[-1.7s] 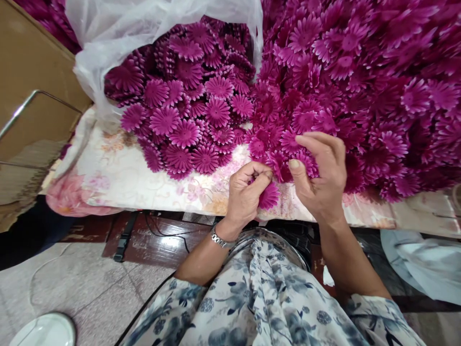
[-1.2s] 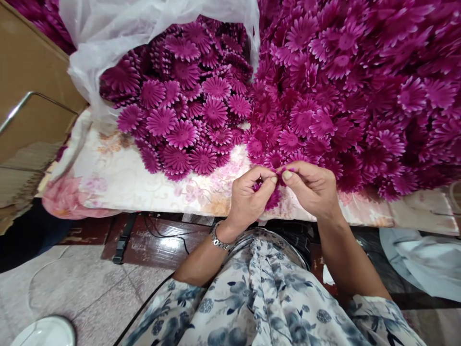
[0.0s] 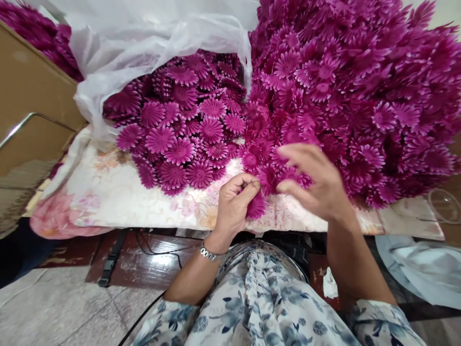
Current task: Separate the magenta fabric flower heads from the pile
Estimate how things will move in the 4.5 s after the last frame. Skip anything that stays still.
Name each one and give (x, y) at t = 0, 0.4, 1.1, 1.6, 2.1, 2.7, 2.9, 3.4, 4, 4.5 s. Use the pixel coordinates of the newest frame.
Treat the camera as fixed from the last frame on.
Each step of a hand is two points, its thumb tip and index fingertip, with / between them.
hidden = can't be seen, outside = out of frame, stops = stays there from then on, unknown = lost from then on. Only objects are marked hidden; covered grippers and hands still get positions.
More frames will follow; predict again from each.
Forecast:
small stack of magenta fabric flower heads: (256, 205) (258, 203) (278, 210) stops
left hand: (263, 184)/(259, 186) (253, 176)/(260, 180) (284, 202)/(278, 190) (285, 207)/(280, 191) (283, 204)/(281, 189) (281, 205)/(280, 190) (277, 202)/(276, 190) (281, 206)/(280, 192) (273, 202)/(274, 189) (276, 205)/(278, 193)
right hand: (281, 175)/(280, 152) (294, 142)/(298, 115) (279, 207)/(281, 204) (285, 199)/(282, 199) (280, 207)/(280, 206) (290, 198)/(286, 200) (315, 183)/(313, 177) (282, 204)/(280, 206) (300, 189)/(303, 178) (290, 199)/(286, 198)

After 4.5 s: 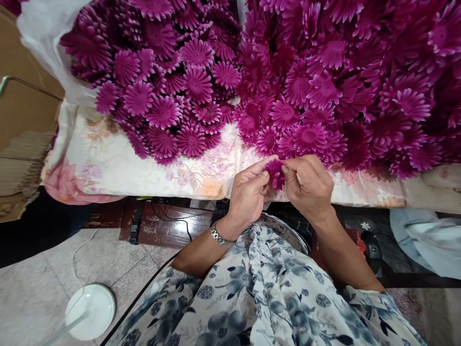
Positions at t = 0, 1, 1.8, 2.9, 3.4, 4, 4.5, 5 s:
small stack of magenta fabric flower heads: (275, 174) (275, 169) (264, 167) (294, 166) (302, 169) (300, 170) (286, 163) (280, 176)
left hand: (273, 172)/(277, 158) (276, 167)/(275, 156) (262, 166)/(256, 171) (292, 166)/(287, 160) (300, 168)/(291, 162) (302, 170)/(297, 159) (280, 165)/(279, 160) (276, 170)/(272, 169)
right hand: (290, 165)/(286, 164) (284, 167)/(282, 169) (299, 169)/(297, 168) (455, 176)/(459, 169) (454, 175)/(447, 174) (318, 204)/(317, 185) (277, 199)/(270, 182) (278, 179)/(286, 163)

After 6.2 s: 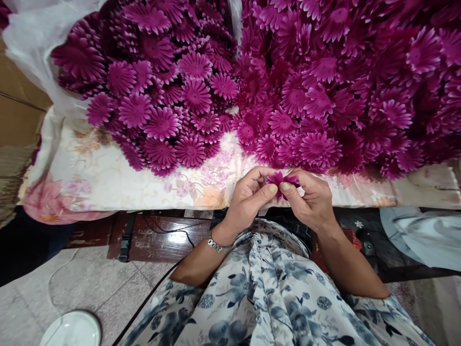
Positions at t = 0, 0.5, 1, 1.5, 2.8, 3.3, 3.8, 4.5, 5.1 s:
small stack of magenta fabric flower heads: (282, 183) (275, 189) (262, 179) (265, 174) (274, 172) (272, 176) (266, 168) (274, 173) (265, 169)
magenta fabric flower head: hidden (283, 177) (310, 125) hidden hidden hidden hidden hidden hidden
left hand: (280, 186)/(279, 177) (274, 182)/(267, 185) (257, 173)/(253, 175) (263, 172)/(257, 172) (273, 174)/(262, 171) (271, 174)/(270, 164) (260, 165)/(255, 161) (276, 173)/(272, 164) (260, 165)/(256, 163)
right hand: (280, 184)/(283, 191) (290, 170)/(286, 170) (296, 127)/(302, 110) (277, 168)/(281, 156) (277, 178)/(282, 169) (279, 176)/(274, 177) (339, 138)/(339, 121) (285, 170)/(279, 171) (328, 143)/(334, 120)

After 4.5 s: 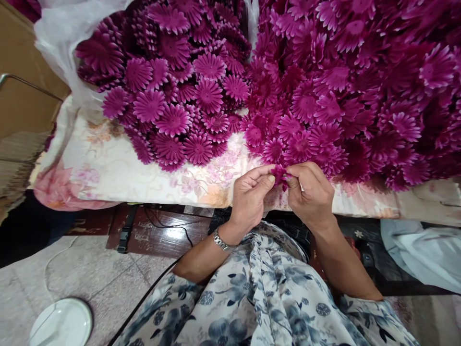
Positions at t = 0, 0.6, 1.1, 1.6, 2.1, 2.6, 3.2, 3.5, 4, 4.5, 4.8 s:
small stack of magenta fabric flower heads: (279, 177) (271, 172) (280, 179) (275, 182) (280, 185) (275, 187) (271, 191) (277, 186) (275, 188) (276, 192) (264, 186)
left hand: (282, 176)/(278, 167) (266, 168)/(263, 165) (273, 178)/(277, 175) (269, 173)/(274, 169) (277, 180)/(277, 168) (273, 183)/(271, 176) (269, 181)/(263, 174) (275, 185)/(275, 175) (274, 186)/(270, 189) (277, 180)/(268, 193) (262, 170)/(253, 184)
right hand: (290, 174)/(284, 174) (336, 151)/(343, 129) (278, 182)/(283, 159) (279, 181)/(279, 181) (286, 179)/(283, 185) (280, 184)/(278, 168) (280, 190)/(278, 190) (285, 190)/(279, 191) (280, 193)/(275, 194) (281, 193)/(276, 196) (290, 195)/(287, 199)

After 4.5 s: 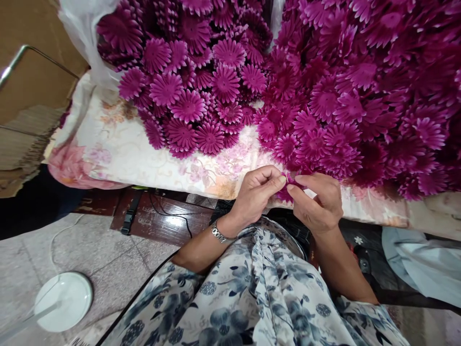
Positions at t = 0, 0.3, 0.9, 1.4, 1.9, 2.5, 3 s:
small stack of magenta fabric flower heads: (287, 187) (275, 180) (284, 172) (291, 162) hidden hidden hidden
magenta fabric flower head: hidden (289, 185) (321, 184) hidden hidden hidden hidden
magenta fabric flower head: hidden hidden hidden (314, 176) (325, 110) hidden hidden
left hand: (291, 175)/(279, 188) (275, 164)/(264, 178) (283, 166)/(278, 173) (288, 164)/(285, 170) (278, 138)/(282, 120) (211, 147)/(222, 154) (175, 121)/(186, 124)
right hand: (290, 189)/(287, 192) (300, 192)/(297, 196) (325, 182)/(324, 167) (318, 177)/(315, 178) (328, 123)/(322, 128) (204, 123)/(201, 113) (205, 98)/(208, 109)

